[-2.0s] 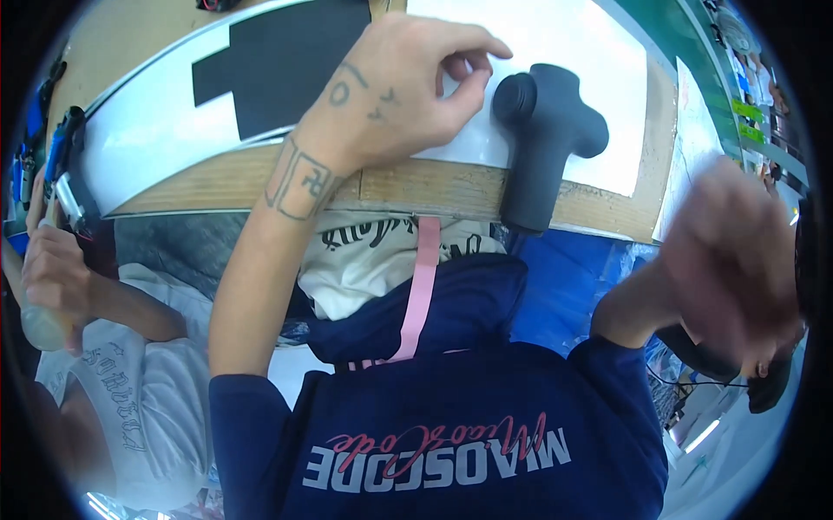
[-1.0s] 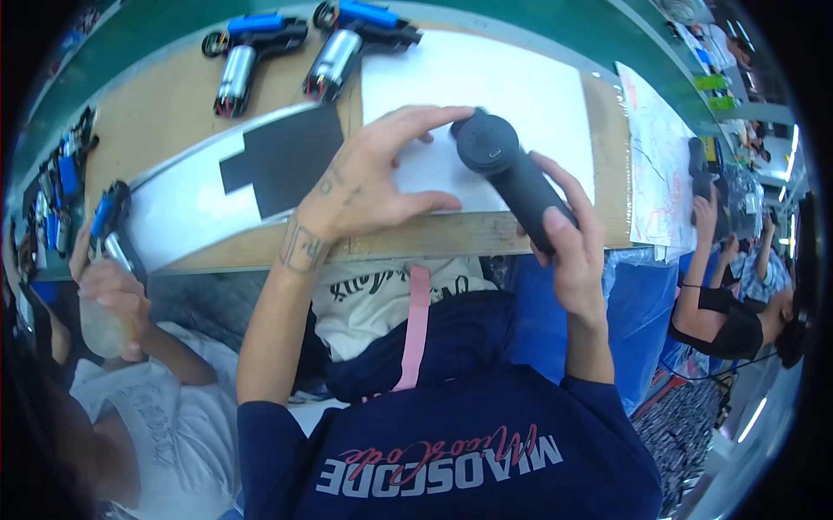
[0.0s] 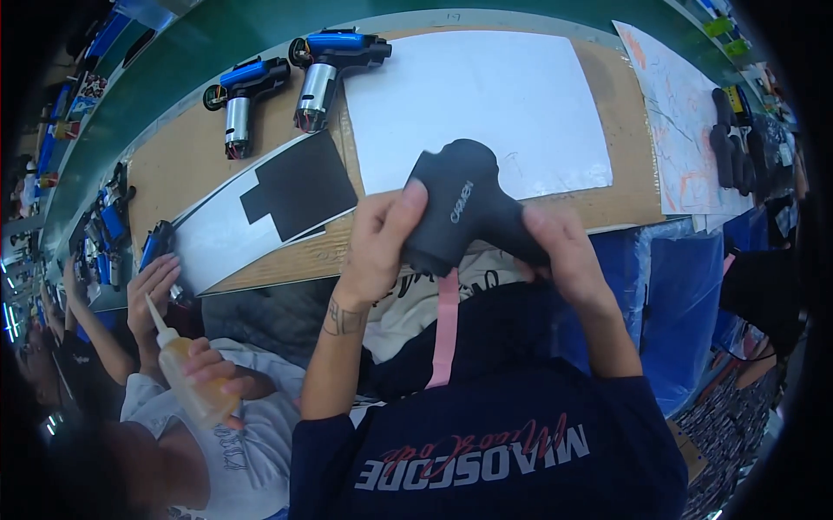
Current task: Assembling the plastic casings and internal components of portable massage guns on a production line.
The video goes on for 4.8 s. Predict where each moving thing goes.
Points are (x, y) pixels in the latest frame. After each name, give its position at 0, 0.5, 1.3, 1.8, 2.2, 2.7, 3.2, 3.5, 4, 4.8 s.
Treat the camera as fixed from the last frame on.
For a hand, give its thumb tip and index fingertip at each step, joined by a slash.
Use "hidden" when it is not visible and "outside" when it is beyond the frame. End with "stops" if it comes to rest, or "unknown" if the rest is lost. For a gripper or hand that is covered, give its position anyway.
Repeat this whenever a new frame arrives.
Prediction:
black massage gun: (469, 208) (546, 147) (652, 105) stops
massage gun body with motor and blue battery: (159, 250) (159, 250) (159, 250) (159, 250) (288, 180) (433, 152) (461, 167) (471, 165) (461, 178) (464, 173)
black plastic casing half: hidden hidden hidden hidden hidden hidden hidden (713, 285) (591, 134) (571, 101)
left hand: (414, 182)/(440, 224) (425, 189)/(416, 222) (391, 225)/(388, 243) (213, 238)/(217, 238) (317, 201)/(275, 221) (446, 191)/(404, 196) (422, 171)/(425, 132) (422, 174)/(428, 135) (444, 186)/(442, 146) (429, 190)/(427, 145)
right hand: (526, 205)/(506, 245) (584, 172)/(545, 196) (707, 165)/(704, 168) (621, 294)/(632, 288) (626, 284)/(632, 277) (654, 286)/(657, 283) (652, 271)/(654, 264) (723, 243)/(722, 232) (621, 186)/(618, 158) (581, 183)/(549, 60)

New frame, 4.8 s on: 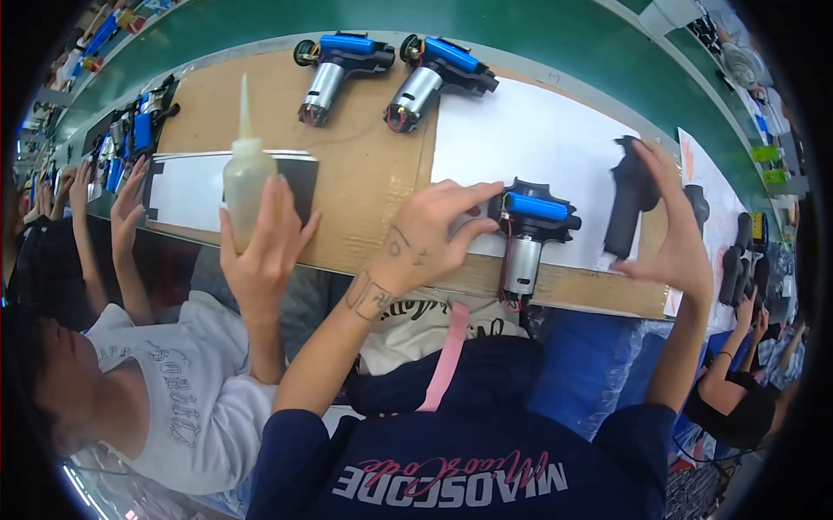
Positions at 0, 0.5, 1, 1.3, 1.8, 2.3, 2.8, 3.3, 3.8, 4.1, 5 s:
massage gun body with motor and blue battery: (532, 227) (532, 228) (531, 229) (535, 230) (543, 226) (552, 225) (548, 233) (543, 232) hidden hidden hidden
black plastic casing half: (630, 192) (533, 233) (578, 216) (596, 212) (596, 212) (590, 211) (592, 209) (628, 200) (549, 238) (550, 231) (545, 228)
left hand: (484, 228)/(501, 187) (489, 227)/(498, 194) (492, 235)/(500, 199) (493, 234)/(501, 197) (505, 280)/(507, 194) (500, 273)/(499, 174) (495, 239)/(508, 174) (497, 228)/(508, 194) (508, 227)/(514, 202) (515, 235)/(517, 205) (517, 232)/(518, 197)
right hand: (616, 267)/(631, 153) (545, 311)/(516, 197) (561, 315)/(570, 173) (574, 302)/(601, 167) (578, 271)/(603, 176) (571, 266)/(601, 176) (571, 261)/(604, 174) (591, 258)/(643, 161) (569, 318)/(543, 193) (563, 314)/(535, 181) (549, 225)/(542, 182)

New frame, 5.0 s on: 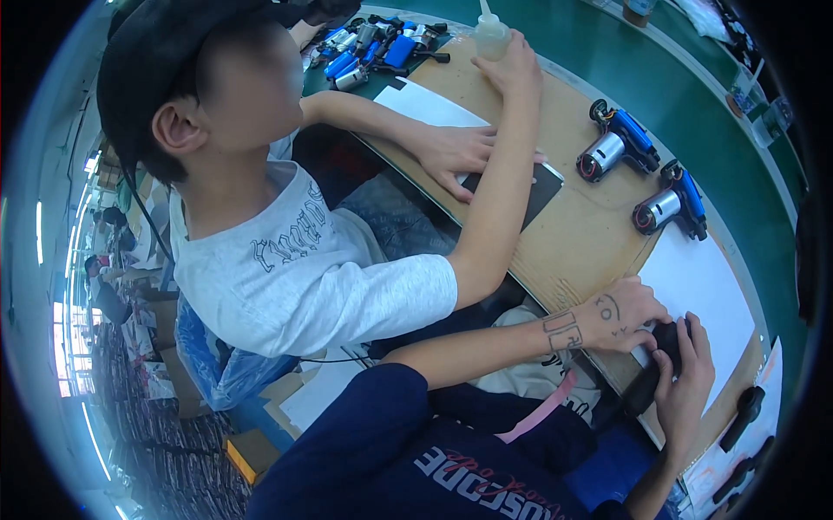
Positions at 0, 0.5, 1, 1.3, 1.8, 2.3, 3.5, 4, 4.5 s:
left hand: (650, 347)/(664, 323) (654, 345)/(664, 320) (658, 348)/(667, 322) (639, 341)/(651, 319) (654, 354)/(673, 330) (649, 352)/(665, 330) (639, 355)/(666, 325) (642, 338)/(667, 322) (649, 322)/(664, 321)
right hand: (670, 356)/(684, 322) (668, 351)/(683, 316) (671, 353)/(686, 326) (669, 339)/(678, 323) (738, 405)/(712, 427) (660, 343)/(670, 366) (720, 422)/(714, 441) (674, 336)/(693, 377) (626, 381)/(645, 408)

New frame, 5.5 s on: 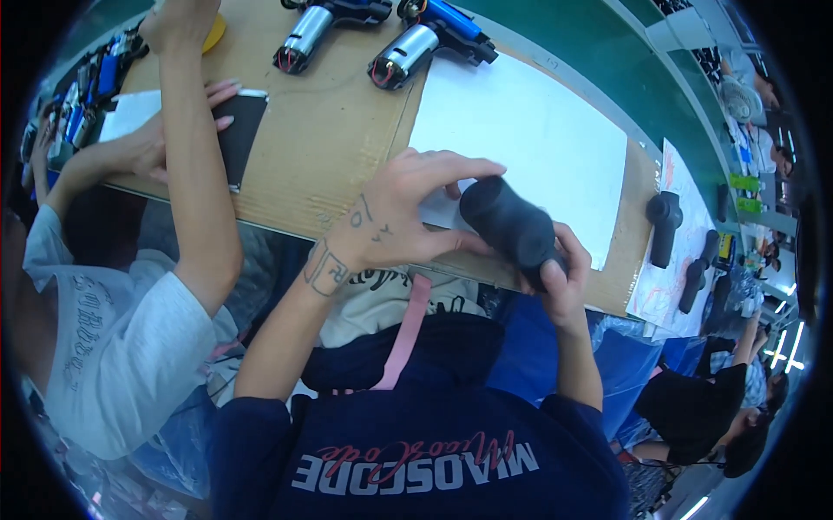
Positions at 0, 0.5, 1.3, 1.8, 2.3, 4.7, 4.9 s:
massage gun body with motor and blue battery: (501, 230) (496, 233) (464, 231) (474, 266) (538, 209) hidden hidden
black plastic casing half: (510, 224) (524, 224) (501, 226) (518, 262) (570, 209) hidden hidden
massage gun body with motor and blue battery: (429, 35) (429, 35) (429, 35) (429, 35) (429, 35) (483, 158) (490, 164)
left hand: (477, 238)/(498, 174) (460, 230)/(469, 181) (500, 262)/(511, 150) (487, 267)/(503, 232) (475, 209)/(479, 185) (455, 192)/(459, 147) (442, 189)/(452, 154)
right hand: (546, 263)/(533, 221) (503, 282)/(511, 230) (486, 290)/(490, 248) (478, 299)/(481, 259) (554, 254)/(566, 221) unknown

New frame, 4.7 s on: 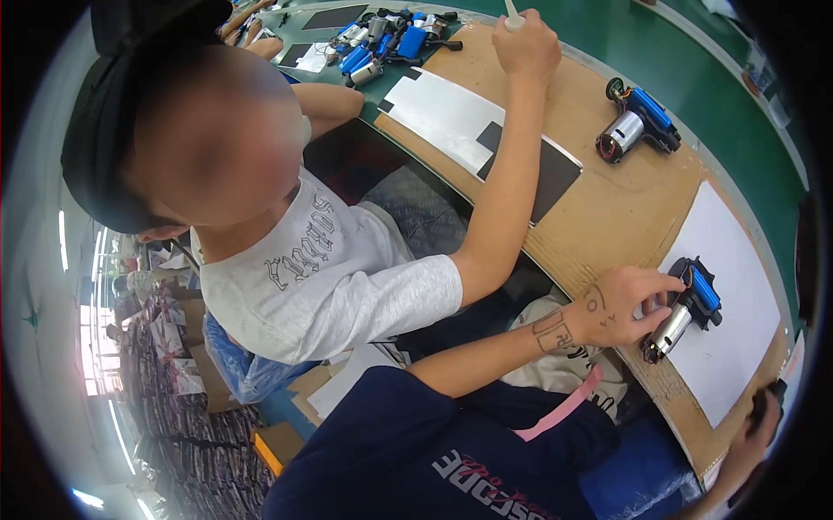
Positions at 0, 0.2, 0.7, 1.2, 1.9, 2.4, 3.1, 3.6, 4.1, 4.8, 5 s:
massage gun body with motor and blue battery: (689, 302) (691, 308) (684, 308) (681, 307) (680, 323) (682, 328) (686, 329) (687, 329) (687, 329) (682, 325) (687, 331)
black plastic casing half: hidden (729, 385) (726, 378) (722, 375) (717, 374) (695, 398) (735, 337) stops
left hand: (662, 317)/(681, 286) (656, 311)/(675, 289) (651, 283)/(675, 263) (643, 284)/(666, 260) (643, 303)/(669, 275) (646, 305)/(674, 277) (649, 302)/(679, 284) (644, 302)/(671, 309) (640, 301)/(667, 305) (640, 305)/(666, 277) (651, 306)/(679, 283)

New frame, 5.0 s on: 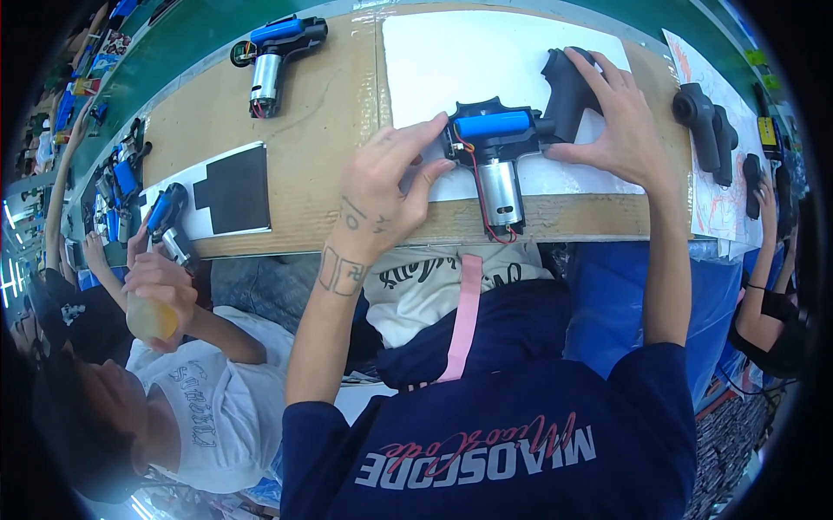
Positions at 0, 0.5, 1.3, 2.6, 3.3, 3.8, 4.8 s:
massage gun body with motor and blue battery: (495, 148) (480, 148) hidden hidden hidden hidden (467, 153)
black plastic casing half: (569, 91) (516, 145) (494, 156) (493, 156) (492, 146) (492, 146) (471, 141)
left hand: (442, 165)/(443, 118) (445, 166)/(445, 118) (449, 164)/(451, 124) (440, 150)/(453, 117) (428, 128)/(441, 108) (423, 130)/(433, 115) (440, 179)/(427, 122)
right hand: (562, 143)/(570, 52) (543, 221)/(513, 82) (533, 215)/(476, 118) (564, 129)/(567, 95) (480, 220)/(504, 216) (478, 241)/(512, 244) (538, 191)/(505, 150)

